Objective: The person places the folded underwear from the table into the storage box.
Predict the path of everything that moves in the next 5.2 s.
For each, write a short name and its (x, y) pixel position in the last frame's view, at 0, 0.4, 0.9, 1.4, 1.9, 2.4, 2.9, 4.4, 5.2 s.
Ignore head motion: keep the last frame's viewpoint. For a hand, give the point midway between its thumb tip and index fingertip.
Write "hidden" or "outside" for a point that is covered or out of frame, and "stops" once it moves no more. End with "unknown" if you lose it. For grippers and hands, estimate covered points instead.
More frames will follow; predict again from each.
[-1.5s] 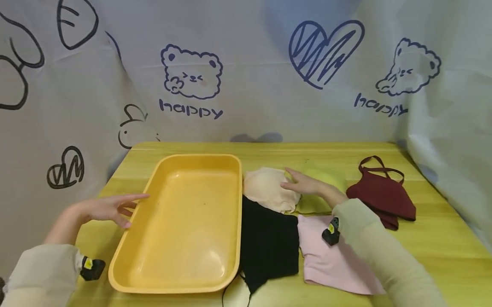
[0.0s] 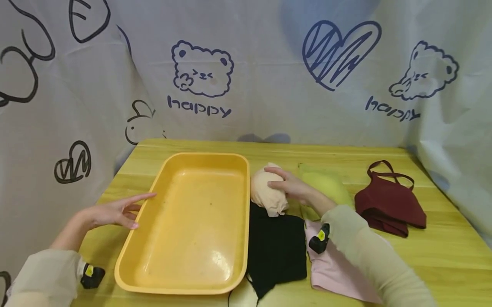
beige folded bra: (268, 189) (272, 174) (253, 159) (234, 161) (217, 163) (212, 172) (214, 184) (210, 192) (211, 190)
right hand: (264, 173) (277, 155) (263, 137) (244, 141) (226, 143) (215, 154) (209, 169) (216, 172) (250, 167)

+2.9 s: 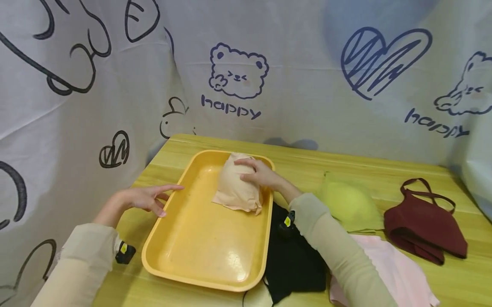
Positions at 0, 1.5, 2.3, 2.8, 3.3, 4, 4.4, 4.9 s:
right hand: (235, 168) (243, 172) (277, 170) (293, 175) (303, 178) (334, 184) (351, 188) (352, 193)

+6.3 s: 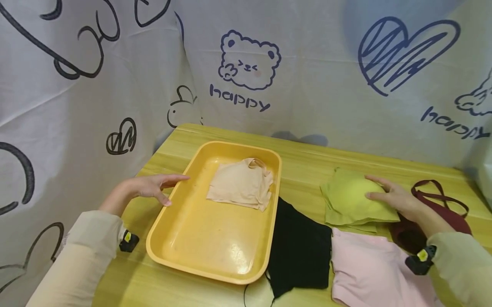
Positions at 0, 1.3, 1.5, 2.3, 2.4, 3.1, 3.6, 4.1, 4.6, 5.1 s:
lime green folded bra: (357, 200) (329, 177) (318, 175) (287, 170) (284, 169) (272, 169) (258, 172) (250, 176) (244, 181) (239, 183)
right hand: (357, 183) (344, 159) (335, 158) (298, 159) (294, 159) (280, 160) (266, 161) (257, 161) (253, 168) (260, 165)

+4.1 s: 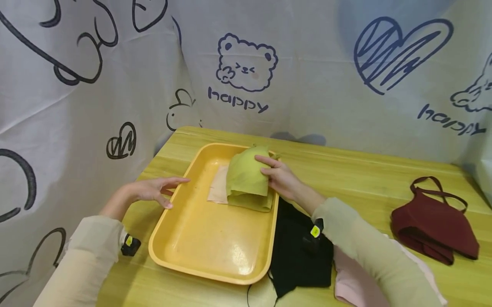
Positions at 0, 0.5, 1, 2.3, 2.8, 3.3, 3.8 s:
lime green folded bra: (250, 177) (243, 182) (239, 184) stops
right hand: (256, 162) (253, 169) (260, 166) (300, 166) (317, 166) (329, 166) (340, 168)

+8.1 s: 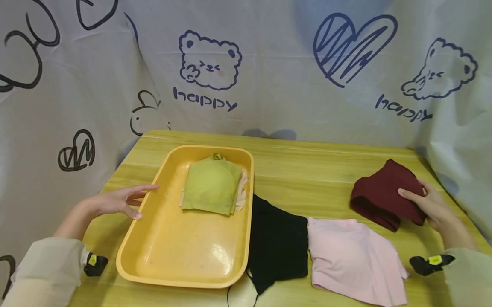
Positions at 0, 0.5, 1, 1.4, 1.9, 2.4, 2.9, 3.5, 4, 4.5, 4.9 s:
maroon folded bra: hidden (380, 184) (364, 173) (351, 169) (331, 164) (307, 161) (288, 158) (267, 156) (248, 162) (236, 165) (231, 166)

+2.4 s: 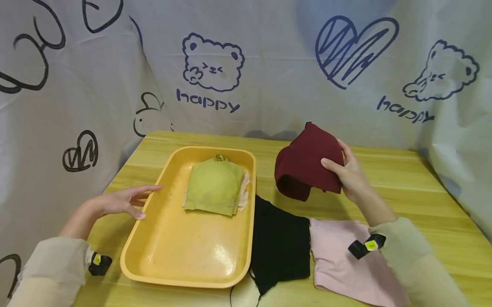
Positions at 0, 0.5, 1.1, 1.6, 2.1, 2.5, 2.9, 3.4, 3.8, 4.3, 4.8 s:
maroon folded bra: (310, 162) (290, 159) (269, 157) (250, 162) (239, 165) (233, 167) (227, 169) (223, 171) (219, 174) stops
right hand: (320, 149) (301, 145) (279, 144) (260, 149) (247, 153) (241, 154) (236, 155) (232, 155) (229, 158) (229, 162) (228, 167)

